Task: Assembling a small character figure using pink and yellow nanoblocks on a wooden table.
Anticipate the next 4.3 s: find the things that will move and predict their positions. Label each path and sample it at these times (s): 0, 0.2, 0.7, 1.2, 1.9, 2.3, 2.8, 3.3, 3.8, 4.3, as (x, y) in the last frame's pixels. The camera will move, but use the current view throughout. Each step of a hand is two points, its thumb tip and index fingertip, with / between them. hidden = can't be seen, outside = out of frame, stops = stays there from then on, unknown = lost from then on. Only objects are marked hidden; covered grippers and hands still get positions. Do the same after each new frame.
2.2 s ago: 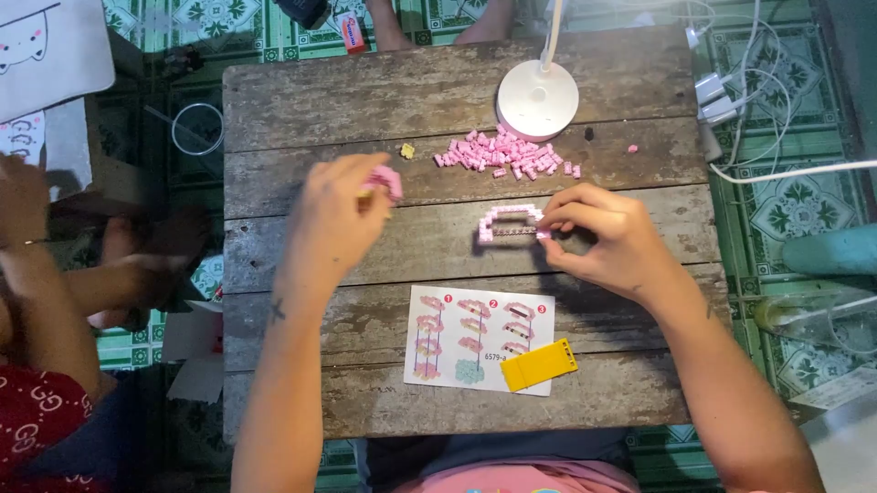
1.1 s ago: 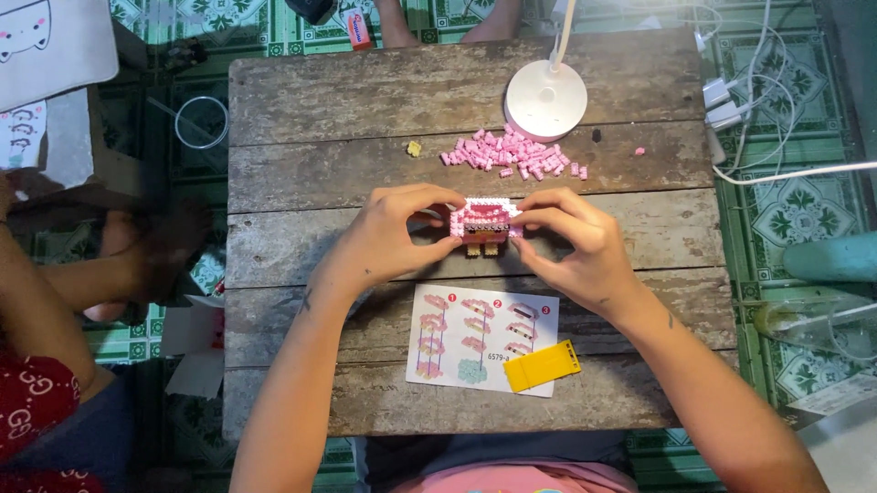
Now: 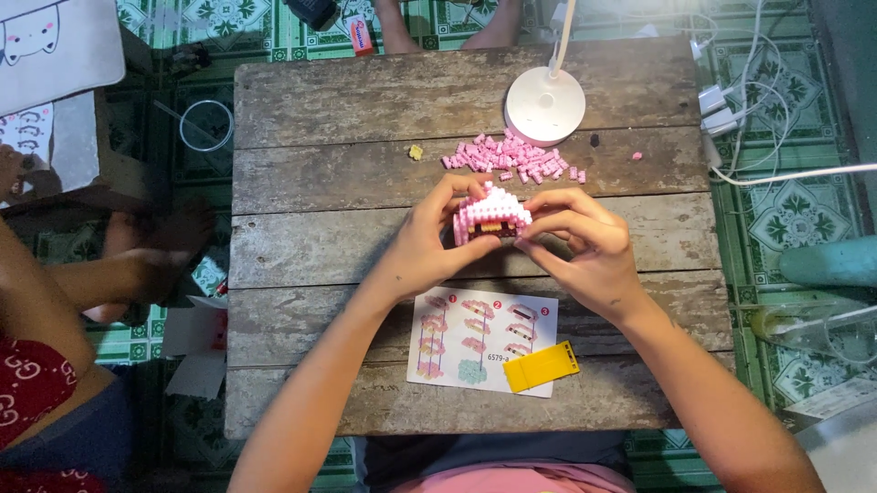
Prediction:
pink and yellow block figure body: (488, 200) (492, 199) (502, 205) (499, 203) (503, 199) (508, 200) (511, 197) (517, 192) (513, 188) (508, 181)
pink ring-shaped block figure head: (491, 218) (491, 223) (498, 233) (495, 231) (497, 229) (500, 229) (505, 229) (516, 221) (510, 217) (510, 204)
left hand: (495, 243)/(484, 199) (496, 247)/(479, 208) (500, 248)/(487, 222) (510, 242)/(484, 222) (518, 245)/(496, 220) (517, 243)/(502, 222) (517, 241)/(514, 217) (513, 241)/(499, 215) (506, 229)/(495, 215) (498, 223)/(487, 186)
right hand: (521, 242)/(522, 234) (520, 244)/(530, 219) (522, 243)/(526, 215) (527, 242)/(526, 215) (529, 237)/(530, 215) (522, 239)/(528, 221) (527, 236)/(534, 221) (548, 219)/(550, 207) (538, 224)/(545, 208) (546, 208)/(545, 183)

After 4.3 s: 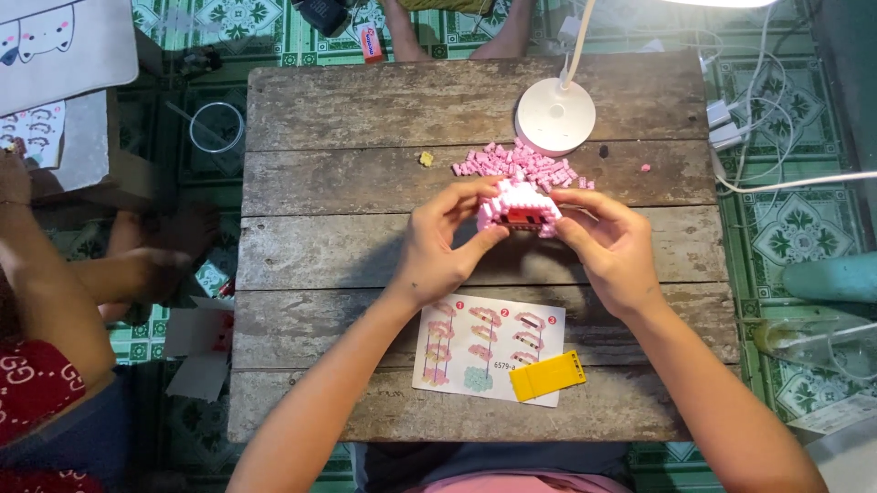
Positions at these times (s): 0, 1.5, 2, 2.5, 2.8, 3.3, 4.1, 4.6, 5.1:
pink and yellow block figure body: (518, 190) (518, 198) (517, 206) (517, 211) (509, 222) (510, 227) (518, 260) (521, 271) (518, 274)
pink ring-shaped block figure head: (519, 214) (521, 224) (519, 232) (514, 241) (503, 252) (507, 256) (517, 224) (522, 240) (519, 242)
left hand: (507, 232)/(497, 195) (523, 250)/(502, 172) (527, 254)/(516, 191) (532, 257)/(519, 190) (536, 269)/(522, 208) (524, 269)/(517, 219) (519, 245)/(508, 204) (531, 309)/(531, 221) (525, 287)/(527, 224)
right hand: (555, 219)/(554, 194) (540, 237)/(552, 201) (539, 245)/(551, 217) (539, 259)/(548, 226) (530, 262)/(537, 241) (528, 267)/(538, 251) (518, 277)/(549, 206) (534, 270)/(558, 216) (520, 268)/(544, 223)

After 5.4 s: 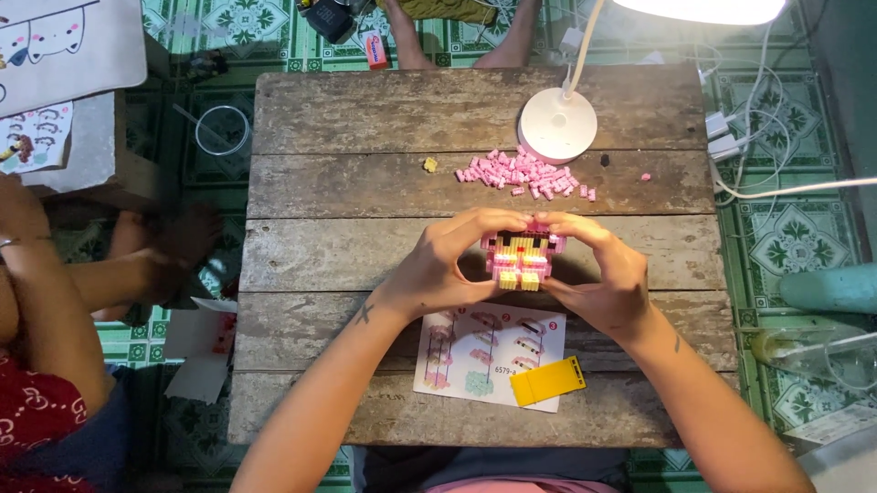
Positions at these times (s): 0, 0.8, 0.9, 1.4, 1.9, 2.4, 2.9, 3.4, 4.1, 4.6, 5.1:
pink and yellow block figure body: (519, 273) (398, 230) (397, 230) (391, 247) (391, 247) (391, 247) (391, 247) (397, 243) (385, 219) stops
pink ring-shaped block figure head: (522, 242) (397, 198) (389, 198) (384, 224) (384, 224) (384, 224) (384, 224) (384, 218) (380, 193) stops
paper instruction sheet: (491, 357) (491, 357) (491, 357) (499, 352) (509, 376) (498, 327) (512, 316) (520, 312) stops
yellow brick separator tool: (547, 382) (542, 401) (542, 396) (552, 372) (601, 352) (642, 327) (570, 336) (563, 327) (568, 334) stops
tiny pink block: (645, 177) (645, 177) (645, 177) (645, 177) (645, 177) (645, 177) (645, 177) (645, 177) (645, 177) (630, 192) (604, 215)
left hand: (522, 285)/(527, 227) (401, 241)/(396, 209) (394, 247)/(390, 214) (429, 325)/(440, 298) (531, 441)/(546, 403) (480, 329)/(436, 298) (450, 355)/(459, 305) (405, 264)/(404, 223) (449, 243)/(480, 221) (518, 261)/(526, 257) (481, 246)/(490, 241)
right hand: (523, 267)/(548, 225) (540, 401)/(536, 354) (537, 395)/(537, 349) (563, 393)/(558, 351) (612, 378)/(621, 341) (645, 353)/(635, 303) (579, 356)/(564, 329) (574, 346)/(560, 326) (649, 209)/(641, 173) (633, 194)/(633, 191) (601, 223)/(604, 213)

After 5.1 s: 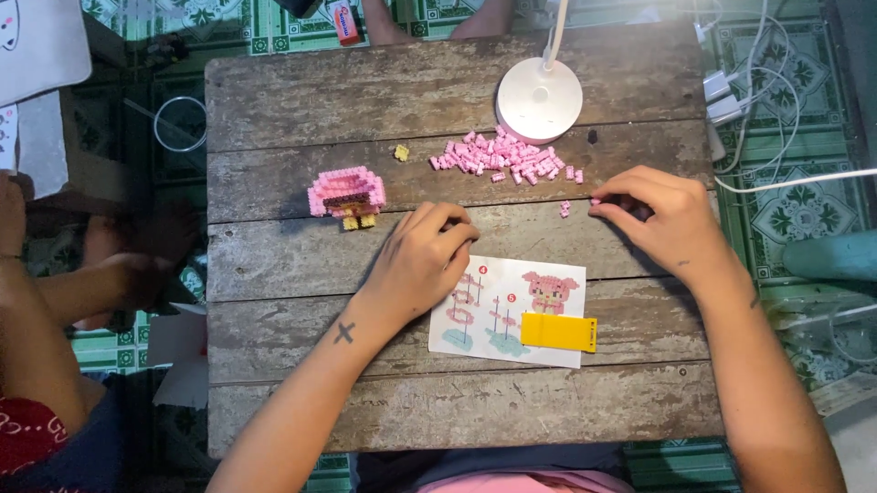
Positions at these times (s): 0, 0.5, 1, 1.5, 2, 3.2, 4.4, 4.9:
pink and yellow block figure body: (356, 218) (356, 218) (356, 218) (373, 212) (392, 206) (417, 308) (448, 248) (447, 253)
pink ring-shaped block figure head: (347, 192) (347, 192) (347, 192) (366, 182) (413, 202) (418, 269) (482, 231) (482, 238)
left hand: (462, 241)/(473, 235) (460, 237)/(473, 234) (460, 236)/(471, 233) (392, 185)/(400, 179) (427, 224)/(417, 175) (371, 304)/(423, 230) (483, 277)/(466, 205) (479, 272)/(467, 210)
right hand: (592, 209)/(595, 197) (619, 196)/(615, 183) (614, 197)/(610, 186) (600, 208)/(602, 193) (591, 210)/(591, 195) (592, 209)/(595, 192) (492, 263)/(494, 221) (492, 275)/(489, 238)

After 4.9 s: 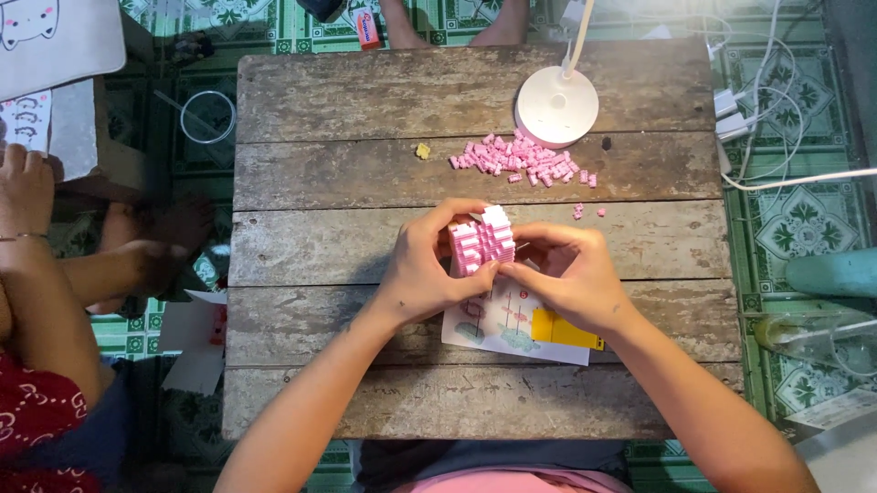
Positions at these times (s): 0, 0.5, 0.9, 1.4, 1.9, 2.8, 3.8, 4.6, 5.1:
pink and yellow block figure body: (466, 246) (468, 246) (468, 244) (469, 242) (447, 221) (420, 163) (411, 176) stops
pink ring-shaped block figure head: (497, 236) (501, 236) (501, 234) (501, 231) (522, 224) (526, 226) (519, 263) stops
left hand: (494, 267)/(485, 207) (494, 273)/(488, 216) (492, 270)/(489, 206) (493, 266)/(487, 208) (465, 247)/(462, 194) (426, 198)/(431, 165) (527, 283)/(530, 250) (523, 281)/(522, 245) (525, 282)/(523, 247)
right hand: (506, 271)/(505, 236) (511, 274)/(505, 237) (512, 271)/(508, 235) (507, 267)/(505, 233) (522, 251)/(519, 222) (531, 235)/(518, 211) (528, 258)/(537, 237) (520, 257)/(526, 236) (519, 253)/(524, 230)

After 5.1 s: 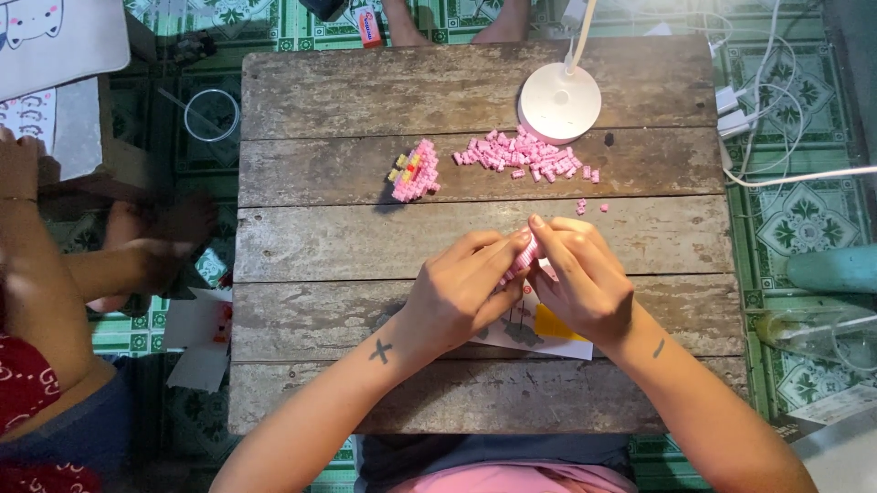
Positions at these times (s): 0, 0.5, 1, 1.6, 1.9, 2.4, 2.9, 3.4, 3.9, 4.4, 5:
pink ring-shaped block figure head: (523, 256) (521, 259) (507, 255) (504, 259) (500, 260) (498, 256) (496, 250) (496, 249) (495, 249) (506, 228) (535, 224)
left hand: (528, 274)/(527, 239) (529, 272)/(524, 239) (517, 263)/(521, 230) (514, 258)/(514, 239) (512, 255)/(513, 241) (513, 250)/(512, 244) (513, 245)/(517, 225) (516, 245)/(521, 231) (510, 246)/(519, 230) (519, 257)/(521, 203) (523, 236)/(527, 201)
right hand: (522, 246)/(527, 222) (519, 248)/(522, 232) (519, 243)/(527, 215) (510, 250)/(506, 227) (515, 258)/(508, 228) (517, 265)/(507, 226) (518, 247)/(513, 232) (518, 251)/(520, 238) (520, 246)/(525, 240) (523, 232)/(528, 226) (527, 244)/(534, 239)

